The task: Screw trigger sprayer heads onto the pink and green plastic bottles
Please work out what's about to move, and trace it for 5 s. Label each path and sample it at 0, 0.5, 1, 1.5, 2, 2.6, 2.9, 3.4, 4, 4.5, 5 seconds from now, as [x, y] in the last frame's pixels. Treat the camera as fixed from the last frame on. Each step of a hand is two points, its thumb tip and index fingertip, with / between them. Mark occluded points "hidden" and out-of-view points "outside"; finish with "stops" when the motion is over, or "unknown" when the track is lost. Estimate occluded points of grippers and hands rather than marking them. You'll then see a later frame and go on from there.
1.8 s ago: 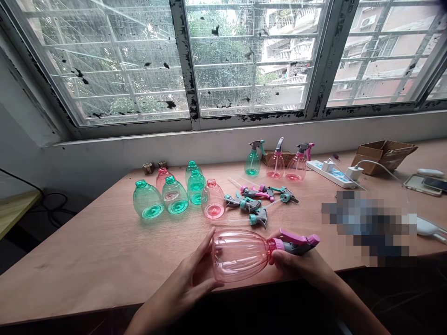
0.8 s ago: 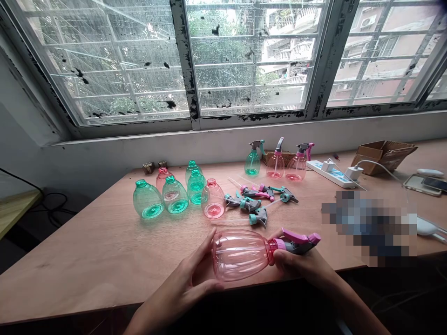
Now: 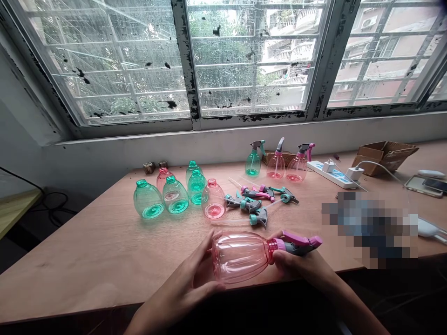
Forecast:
left hand: [220, 285]/[214, 233] [219, 281]/[214, 234] [222, 289]/[218, 235] [221, 289]/[216, 231] [222, 289]/[216, 232] [222, 291]/[216, 233] [220, 289]/[212, 230] [220, 286]/[215, 232] [223, 296]/[215, 232] [221, 290]/[215, 233] [219, 285]/[215, 234]

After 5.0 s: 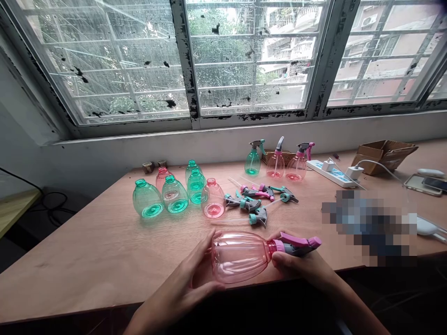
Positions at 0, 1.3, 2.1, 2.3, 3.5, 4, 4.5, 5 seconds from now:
right hand: [270, 254]/[269, 247] [270, 255]/[269, 247] [269, 253]/[269, 248] [270, 252]/[267, 249] [274, 242]/[267, 254] [273, 242]/[271, 260] [275, 240]/[272, 251] [273, 241]/[271, 255]

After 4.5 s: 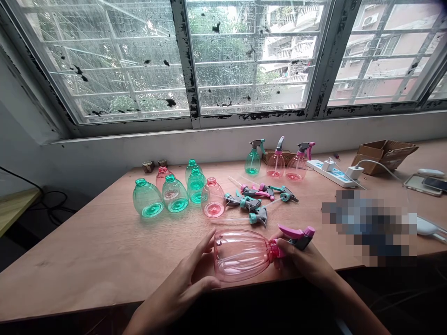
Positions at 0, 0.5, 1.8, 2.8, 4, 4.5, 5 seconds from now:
pink and grey trigger sprayer head: [297, 238] [295, 239] [298, 240] [297, 241] [292, 247] stops
right hand: [275, 239]/[271, 251] [273, 241]/[271, 255] [272, 246]/[270, 247] [273, 247]/[273, 254] [269, 259]/[272, 261] [269, 258]/[270, 254] [269, 254]/[270, 256]

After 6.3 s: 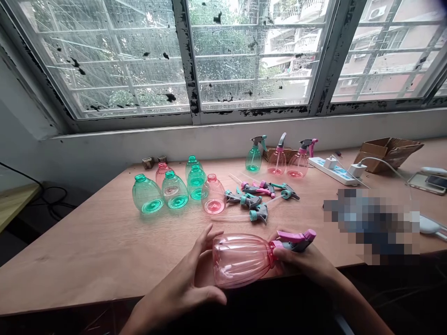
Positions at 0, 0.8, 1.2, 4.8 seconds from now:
pink plastic bottle: [242, 260] [242, 255] [241, 260] [258, 168]
pink and grey trigger sprayer head: [295, 242] [293, 234] [295, 240] [262, 147]
left hand: [222, 296]/[213, 227] [221, 280]/[220, 233] [227, 298]/[216, 231] [181, 191]/[175, 168]
right hand: [272, 249]/[271, 253] [276, 234]/[266, 241] [277, 242]/[273, 249] unknown

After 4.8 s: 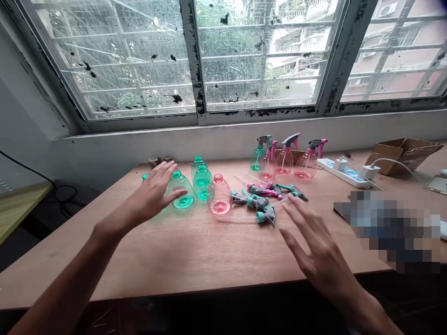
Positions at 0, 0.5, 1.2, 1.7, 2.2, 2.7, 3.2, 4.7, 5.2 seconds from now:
green plastic bottle: [180, 191] [186, 233] [219, 240] [230, 248] [244, 255] [249, 259] [250, 258] [250, 255] [251, 254]
teal and grey trigger sprayer head: [267, 215] [271, 227] [312, 228] [299, 237] [296, 248] stops
left hand: [189, 191]/[182, 167] [196, 229]/[182, 197] [224, 255]/[211, 220] [231, 274]/[223, 229] [232, 288]/[222, 226] [233, 292]/[224, 227] [233, 290]/[227, 230] [230, 291]/[221, 226] [231, 294]/[222, 228]

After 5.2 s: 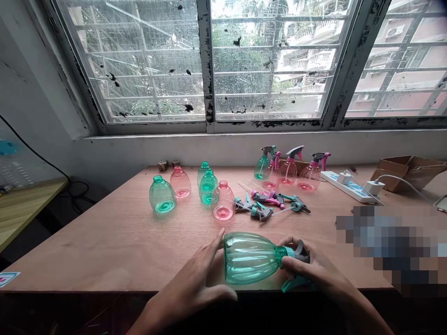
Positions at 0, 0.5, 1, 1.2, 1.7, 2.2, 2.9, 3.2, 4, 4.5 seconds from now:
left hand: [230, 295]/[225, 230] [230, 296]/[227, 234] [229, 287]/[226, 232] [226, 281]/[227, 230] [229, 289]/[226, 231] [231, 296]/[227, 230] [229, 283]/[228, 232] stops

